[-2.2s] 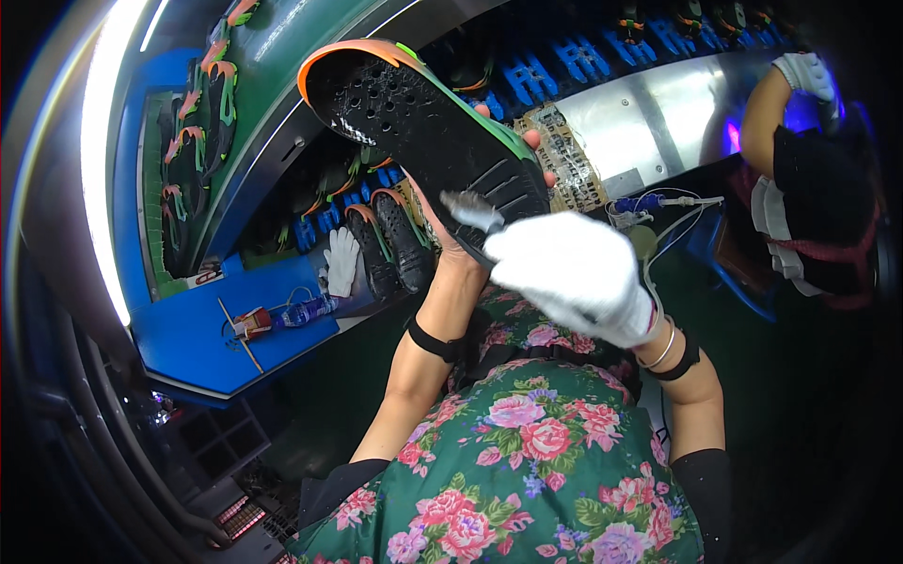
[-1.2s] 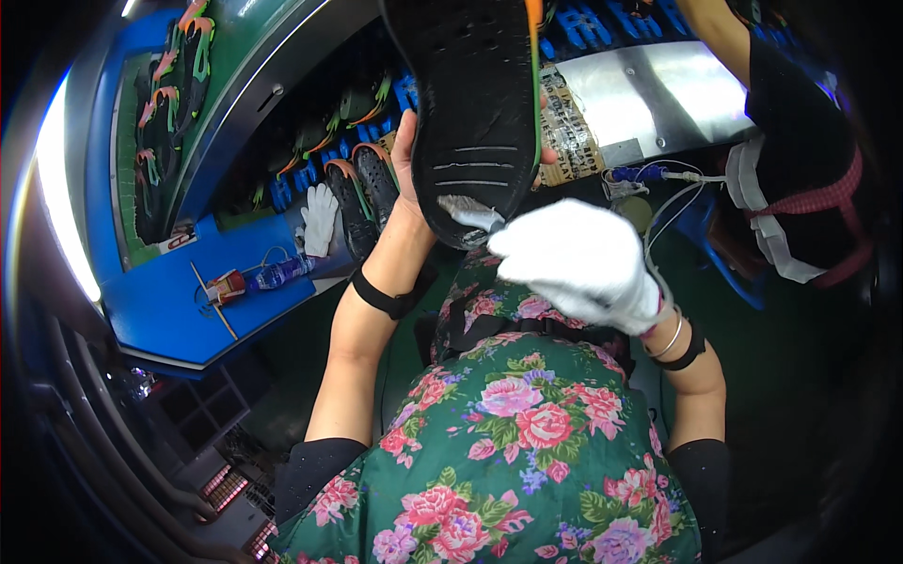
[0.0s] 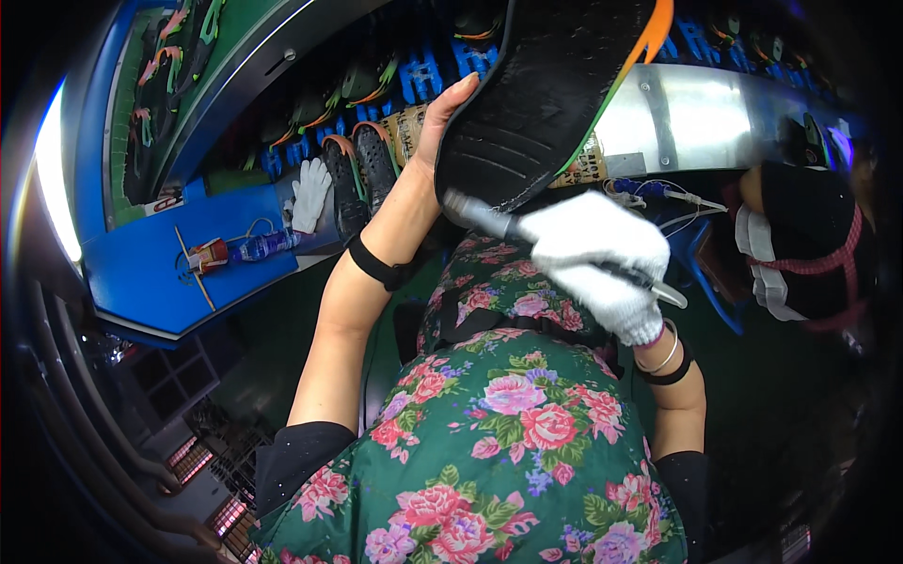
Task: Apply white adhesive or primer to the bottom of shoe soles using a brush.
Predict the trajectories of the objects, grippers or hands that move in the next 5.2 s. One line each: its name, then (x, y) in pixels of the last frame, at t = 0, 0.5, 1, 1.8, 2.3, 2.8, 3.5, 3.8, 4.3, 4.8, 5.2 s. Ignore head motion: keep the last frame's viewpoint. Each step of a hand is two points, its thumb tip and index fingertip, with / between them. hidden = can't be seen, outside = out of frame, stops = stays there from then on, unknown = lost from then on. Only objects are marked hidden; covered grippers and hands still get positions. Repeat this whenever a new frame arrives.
glue brush with feed tube: (508, 227) (632, 75) (607, 183) (553, 171) (606, 179) (650, 169) (556, 145) (562, 51) (559, 84) (497, 151) (535, 144)
black sole with orange and green trim: (543, 87) (545, 157) (358, 79) outside stops
black sole with orange and green trim: hidden hidden hidden hidden hidden (439, 137) (521, 191) (525, 166) (540, 169) (524, 146) (528, 136)
left hand: (457, 71)/(528, 83) (491, 130)/(567, 149) (275, 152)/(418, 54) outside unknown
right hand: (540, 265)/(530, 249) (640, 136)/(625, 108) (625, 224)/(636, 211) (571, 184)/(571, 163) (623, 199)/(627, 181) (665, 202)/(673, 184) (586, 185)/(583, 159) (591, 151)/(578, 104) (560, 183)/(551, 148) (560, 219)/(548, 183) (569, 211)/(564, 181)

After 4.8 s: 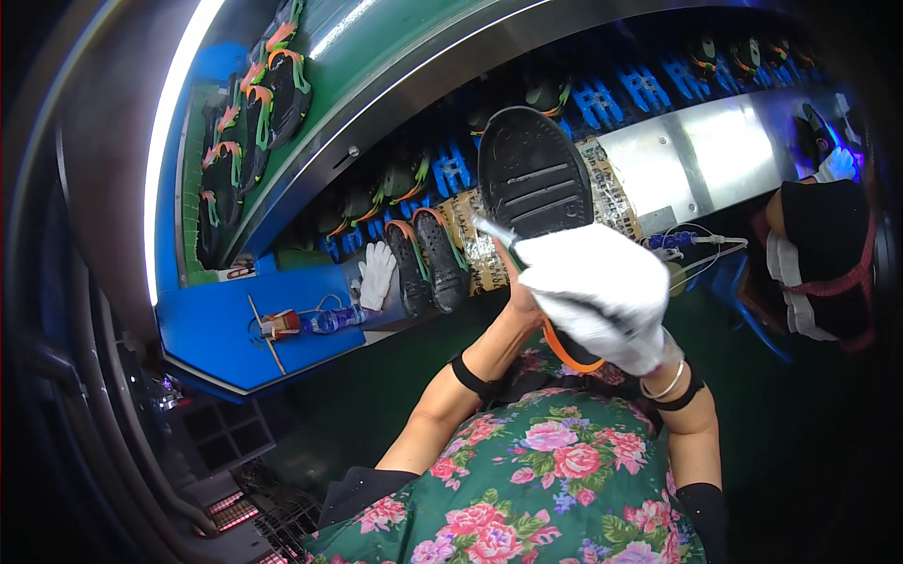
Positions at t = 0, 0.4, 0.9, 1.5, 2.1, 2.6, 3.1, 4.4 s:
glue brush with feed tube: (514, 243) (537, 235) (557, 234) (566, 250) (573, 272) (569, 284) (574, 284) (580, 285)
black sole with orange and green trim: (543, 230) (545, 222) (542, 208) (533, 195) (530, 187) (527, 179) (523, 174) (546, 177)
left hand: (493, 239)/(565, 216) (482, 218)/(564, 192) (478, 208)/(575, 202) (469, 192)/(565, 190) (442, 190)/(555, 171) (440, 186)/(549, 171) (452, 179)/(546, 166) (454, 154)/(564, 153)
right hand: (568, 288)/(550, 263) (570, 281)/(558, 261) (572, 288)/(554, 269) (580, 299)/(569, 286) (594, 307)/(593, 299) (592, 316)/(592, 304) (598, 312)/(598, 302) (595, 329)/(585, 317)

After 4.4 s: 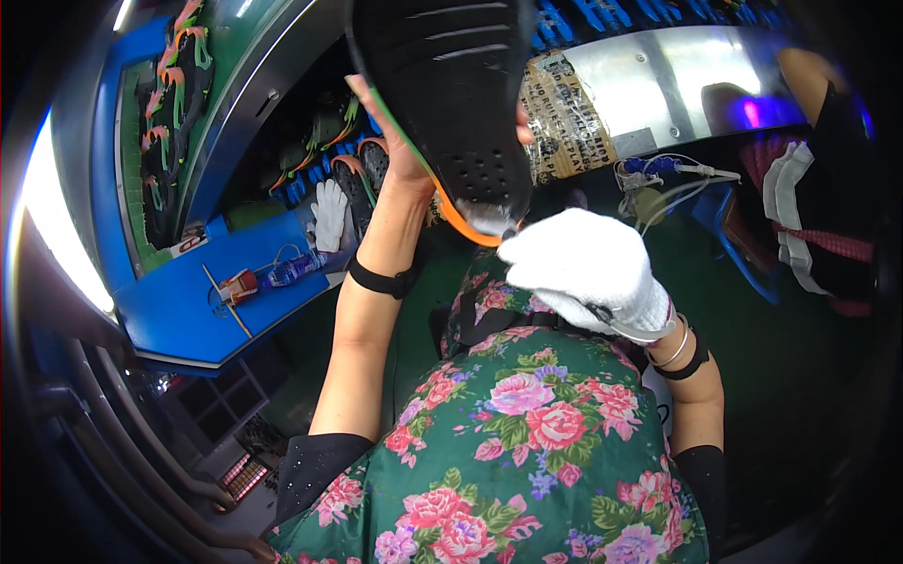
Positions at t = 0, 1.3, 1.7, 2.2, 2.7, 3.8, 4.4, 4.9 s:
glue brush with feed tube: (515, 231) (551, 150) (558, 172) (567, 78) (532, 118) (516, 222) (527, 251) (551, 201)
black sole with orange and green trim: (451, 99) (514, 147) (518, 141) (541, 134) (538, 122) (480, 76) (488, 68) (533, 79)
left hand: (342, 91)/(486, 65) (478, 140)/(525, 130) (443, 142)/(508, 128) (474, 148)/(568, 130) (479, 152)/(559, 140) (428, 86)/(555, 48) (399, 89)/(536, 36) (429, 68)/(565, 56)
right hand: (538, 284)/(520, 273) (589, 193)/(578, 170) (581, 226)/(576, 210) (587, 195)/(566, 160) (561, 204)/(533, 161) (567, 249)/(554, 235) (572, 277)/(559, 257) (585, 258)/(562, 241)

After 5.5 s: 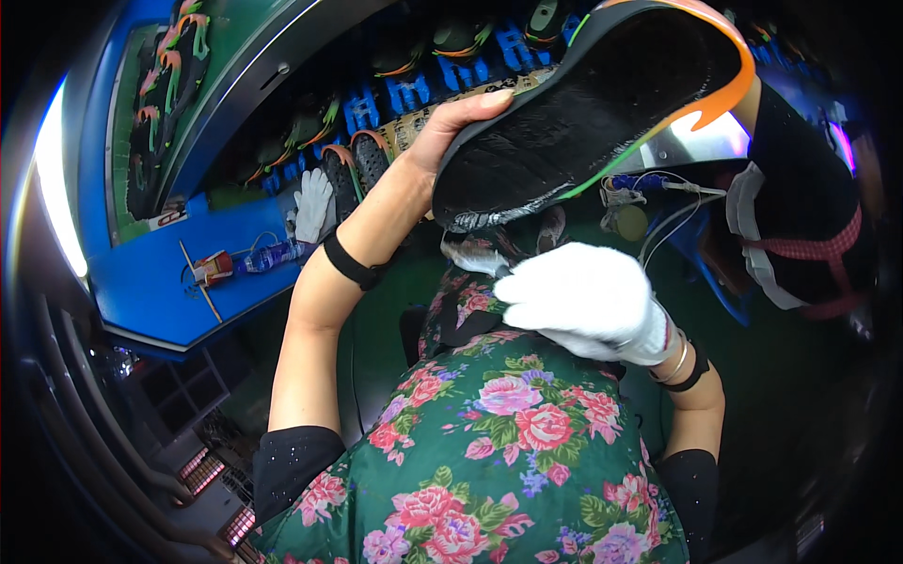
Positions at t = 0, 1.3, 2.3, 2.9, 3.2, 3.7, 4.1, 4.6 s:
glue brush with feed tube: (506, 274) (564, 233) (565, 202) (574, 191) (607, 193) (643, 180) (557, 167) (550, 146)
black sole with orange and green trim: (593, 120) (466, 107) outside stops
black sole with orange and green trim: hidden hidden hidden hidden hidden outside (481, 220) (513, 201)
left hand: (498, 90)/(539, 102) (400, 104)/(503, 99) (222, 38)/outside unknown
right hand: (534, 323)/(510, 310) (596, 254)/(611, 250) (584, 209)/(583, 191) (597, 205)/(599, 190) (617, 209)/(622, 192) (654, 202)/(660, 188) (593, 203)/(598, 181) (578, 191)/(577, 155)

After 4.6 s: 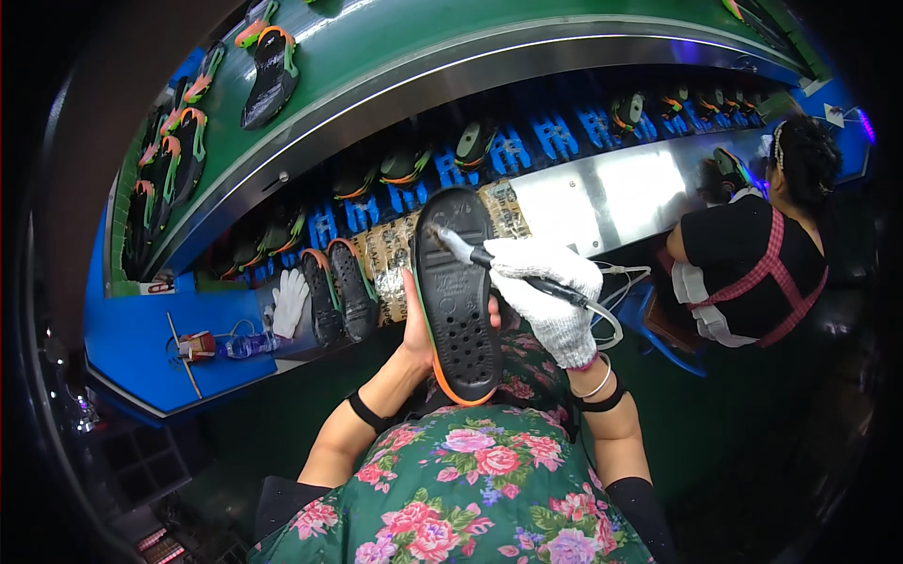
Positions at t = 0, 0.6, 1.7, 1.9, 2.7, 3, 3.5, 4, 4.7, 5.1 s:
glue brush with feed tube: (478, 255) (455, 229) (493, 220) (487, 247) (500, 270) (500, 276) (497, 284) (506, 284) (510, 279) (527, 276)
black sole with orange and green trim: (457, 296) (467, 263) (470, 235) (468, 234) (469, 220) (456, 206) (455, 190) (462, 180) (470, 184) (473, 182)
left hand: (396, 271)/(487, 281) (401, 262)/(458, 240) (413, 234)/(490, 225) (422, 243)/(501, 245) (400, 219)/(495, 228) (379, 213)/(482, 201) (394, 191)/(478, 187) (417, 178)/(485, 187) (390, 184)/(493, 179) (390, 176)/(495, 175)
right hand: (500, 284)/(497, 259) (493, 281)/(479, 252) (515, 268)/(504, 242) (504, 291)/(488, 266) (511, 317)/(505, 302) (518, 318)/(512, 300) (522, 312)/(517, 295) (532, 314)/(526, 297) (526, 321)/(519, 305) (543, 306)/(546, 294)

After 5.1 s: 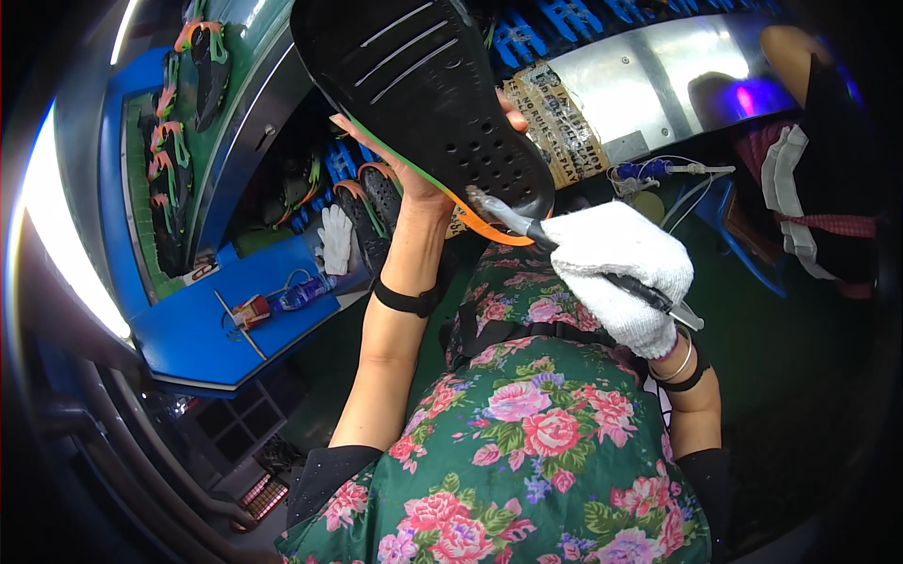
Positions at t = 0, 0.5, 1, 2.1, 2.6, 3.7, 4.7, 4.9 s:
glue brush with feed tube: (533, 230) (541, 246) (518, 247) (574, 193) (582, 192) (505, 122) (502, 192) (483, 268)
black sole with orange and green trim: (427, 110) (431, 122) (501, 127) (535, 164) (531, 149) (498, 141) (433, 109) (434, 111)
left hand: (331, 131)/(474, 82) (371, 132)/(492, 107) (377, 81)/(536, 79) (502, 164)/(540, 163) (434, 170)/(521, 158) (442, 158)/(535, 136) (385, 121)/(494, 63) (385, 117)/(495, 63)
right hand: (562, 270)/(559, 260) (568, 273)/(562, 259) (542, 296)/(523, 288) (588, 235)/(579, 217) (600, 255)/(593, 233) (540, 215)/(510, 189) (537, 261)/(515, 248) (527, 297)/(511, 289)

